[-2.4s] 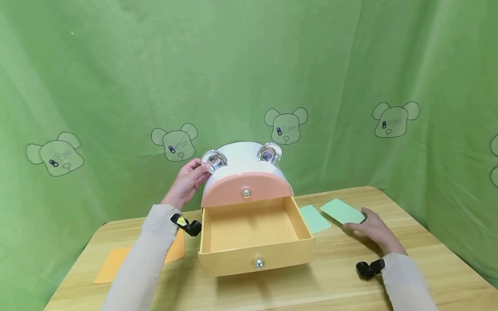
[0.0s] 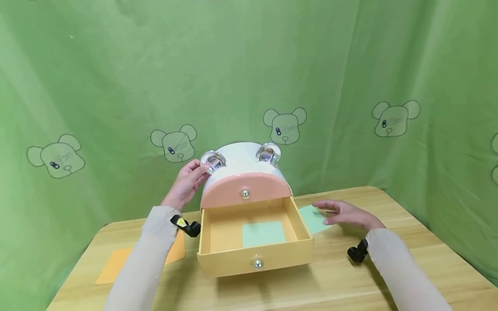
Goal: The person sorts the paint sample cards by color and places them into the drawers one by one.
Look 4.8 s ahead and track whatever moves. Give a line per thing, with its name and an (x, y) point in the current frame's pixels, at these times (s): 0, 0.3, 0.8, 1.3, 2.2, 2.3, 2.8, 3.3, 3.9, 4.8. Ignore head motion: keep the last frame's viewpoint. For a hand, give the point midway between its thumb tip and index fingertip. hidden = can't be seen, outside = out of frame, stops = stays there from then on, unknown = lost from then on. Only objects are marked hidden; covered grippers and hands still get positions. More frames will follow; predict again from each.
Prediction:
light green paint sample card: (313, 219) (312, 219) (312, 220) (313, 222) (312, 222) (312, 222) (312, 222) (320, 225) stops
right hand: (329, 212) (327, 209) (325, 209) (332, 215) (329, 217) (329, 218) (330, 219) (343, 223) stops

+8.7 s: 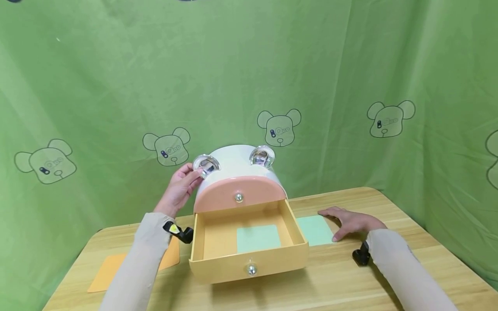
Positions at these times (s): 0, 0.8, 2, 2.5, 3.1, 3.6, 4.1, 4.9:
light green paint sample card: (314, 231) (315, 231) (315, 230) (323, 231) (337, 200) (268, 226) (260, 229) (246, 232)
right hand: (336, 224) (336, 228) (338, 222) (346, 216) (361, 185) (295, 202) (295, 200) (269, 272)

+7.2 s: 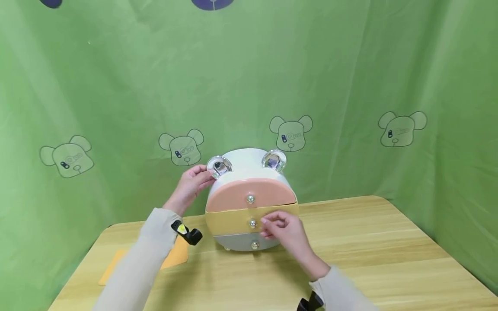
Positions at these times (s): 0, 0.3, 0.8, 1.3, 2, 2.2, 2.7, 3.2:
left hand: (227, 172) (216, 173) (222, 211) (263, 252) (269, 242) (269, 241) (270, 244) (271, 257)
right hand: (275, 219) (300, 191) (295, 161) (290, 166) stops

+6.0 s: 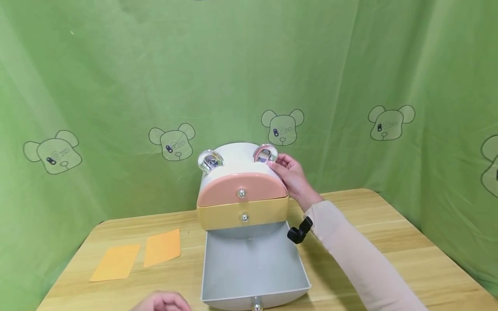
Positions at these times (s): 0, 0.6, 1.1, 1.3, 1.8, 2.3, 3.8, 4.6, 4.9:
orange paint sample card: (115, 263) (115, 263) (115, 263) (115, 263) (117, 261) (119, 260) (124, 247) (178, 240) (209, 248)

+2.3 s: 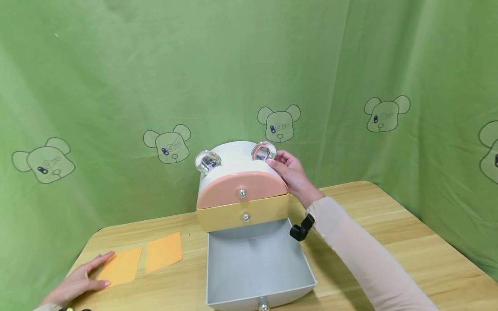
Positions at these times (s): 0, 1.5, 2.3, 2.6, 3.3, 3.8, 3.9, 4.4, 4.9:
orange paint sample card: (119, 268) (124, 254) (180, 245) (213, 252) (254, 275) stops
left hand: (126, 263) (127, 254) (183, 246) (211, 252) (235, 255) (178, 240) (171, 243) (158, 249) (161, 252)

